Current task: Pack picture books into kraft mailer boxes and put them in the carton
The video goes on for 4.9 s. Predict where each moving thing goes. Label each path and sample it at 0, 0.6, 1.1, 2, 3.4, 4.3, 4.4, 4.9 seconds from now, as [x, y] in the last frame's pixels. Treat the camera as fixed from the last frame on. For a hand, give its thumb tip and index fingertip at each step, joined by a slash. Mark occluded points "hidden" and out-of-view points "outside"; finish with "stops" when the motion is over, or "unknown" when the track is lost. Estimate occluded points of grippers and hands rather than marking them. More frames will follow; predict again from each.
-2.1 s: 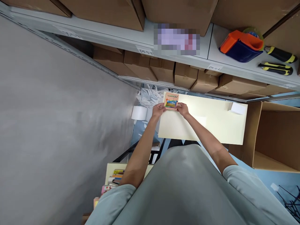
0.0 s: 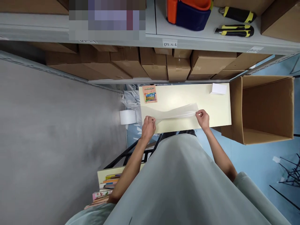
small orange picture book: [150, 94] [150, 94] [150, 94] [150, 94] [154, 93] [205, 110] stops
translucent white foam wrap: [174, 114] [195, 111] [190, 114] [177, 115] [183, 114] [183, 114] [183, 114] [187, 112]
left hand: [154, 120]/[156, 121] [181, 115]/[182, 115] [176, 118]/[176, 116] [140, 117]/[141, 116] [151, 95]/[150, 97] [199, 114]/[201, 114] stops
right hand: [196, 112]/[197, 114] [223, 106]/[224, 109] [214, 110]/[214, 111] [186, 112]/[186, 111] [158, 98]/[157, 95] [211, 111]/[210, 110] [211, 111]/[209, 110] [214, 108]/[213, 109]

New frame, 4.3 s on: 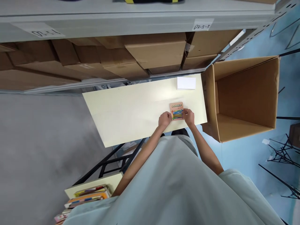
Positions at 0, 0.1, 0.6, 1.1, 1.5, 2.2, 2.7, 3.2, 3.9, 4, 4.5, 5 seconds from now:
small orange picture book: [177, 111] [176, 111] [177, 110] [178, 109] [180, 109] [170, 110] [168, 111] [164, 112] [155, 114] [155, 114] [146, 118] [139, 119]
translucent white foam wrap: [155, 116] [155, 116] [160, 114] [161, 112] [166, 111] [166, 110] [166, 111] [164, 112] [157, 113] [157, 112] [151, 115] [145, 117]
left hand: [169, 117]/[172, 117] [169, 116]/[171, 116] [170, 115]/[171, 114] [171, 113]/[171, 112] [175, 115]/[175, 111] [164, 112]/[165, 112] [160, 112]/[161, 111] [161, 113]/[161, 109] [147, 118]/[149, 115] [148, 119]/[149, 116] [145, 121]/[147, 120] [131, 123]/[133, 122]
right hand: [183, 112]/[182, 110] [183, 112]/[182, 110] [187, 108]/[186, 109] [186, 108]/[186, 109] [184, 109]/[185, 110] [174, 116]/[172, 113] [172, 110]/[175, 110] [167, 115]/[169, 113] [162, 117]/[163, 115] [162, 116]/[163, 115] [148, 122]/[149, 121] [146, 121]/[147, 119]

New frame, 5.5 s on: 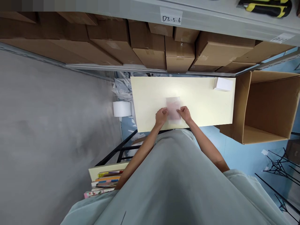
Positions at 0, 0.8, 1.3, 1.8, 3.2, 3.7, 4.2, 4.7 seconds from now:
small orange picture book: [173, 109] [199, 109] [203, 107] [208, 107] [206, 106] stops
translucent white foam wrap: [173, 109] [197, 109] [202, 107] [207, 107] [201, 108] [199, 106] stops
black and yellow utility knife: [266, 7] [266, 7] [266, 7] [266, 7] [205, 98] [195, 103] stops
left hand: [167, 112]/[168, 110] [190, 111]/[190, 109] [198, 110]/[197, 106] [202, 108]/[202, 105] [187, 103]/[189, 102] [187, 97]/[187, 101] stops
right hand: [177, 110]/[180, 110] [202, 109]/[204, 111] [206, 108]/[207, 108] [215, 104]/[213, 103] [206, 102]/[206, 94] [195, 105]/[196, 99] stops

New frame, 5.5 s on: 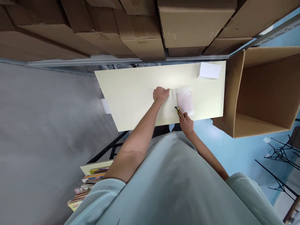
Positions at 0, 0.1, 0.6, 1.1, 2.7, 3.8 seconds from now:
small orange picture book: [185, 101] [185, 101] [185, 101] [185, 101] [201, 100] [137, 116]
translucent white foam wrap: [183, 102] [182, 102] [183, 102] [193, 106] [199, 100] [138, 114]
black and yellow utility knife: [179, 114] [179, 117] [183, 123] [209, 19] outside outside
left hand: [169, 90]/[168, 96] [169, 90]/[168, 96] [169, 91]/[169, 96] [182, 15]/[187, 24] [180, 105]/[178, 101] [130, 129]/[134, 109]
right hand: [180, 118]/[180, 111] [182, 122]/[180, 115] [185, 128]/[183, 121] [214, 31]/[216, 12] [202, 99]/[202, 101] [149, 112]/[156, 105]

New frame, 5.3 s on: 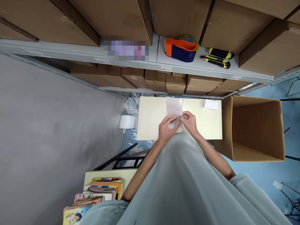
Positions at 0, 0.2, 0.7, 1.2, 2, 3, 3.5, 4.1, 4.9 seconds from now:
small orange picture book: [174, 114] [172, 117] [148, 114] [145, 107] stops
translucent white foam wrap: [174, 114] [172, 117] [148, 114] [145, 107] stops
left hand: [178, 121]/[177, 117] [165, 117]/[162, 113] [142, 115]/[141, 113] [142, 111]/[141, 109] [127, 133]/[127, 129] outside unknown
right hand: [178, 116]/[181, 116] [178, 117]/[179, 118] [152, 113]/[156, 112] [151, 109]/[151, 108] [155, 121]/[159, 118] outside unknown

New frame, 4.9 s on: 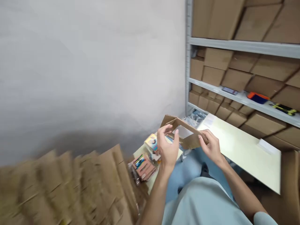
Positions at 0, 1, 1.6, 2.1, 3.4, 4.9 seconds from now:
kraft mailer box: [183, 133] [240, 125] [236, 135] [241, 132] [243, 136] [240, 140]
left hand: [176, 130]/[170, 125] [240, 124]/[242, 127] [232, 134]/[234, 137] [234, 130]/[237, 133] [234, 127]/[234, 127] [232, 141]/[236, 132]
right hand: [201, 135]/[197, 135] [255, 138]/[254, 139] [249, 141]/[252, 144] [260, 133]/[257, 139] [260, 139]/[259, 142] [252, 148]/[254, 142]

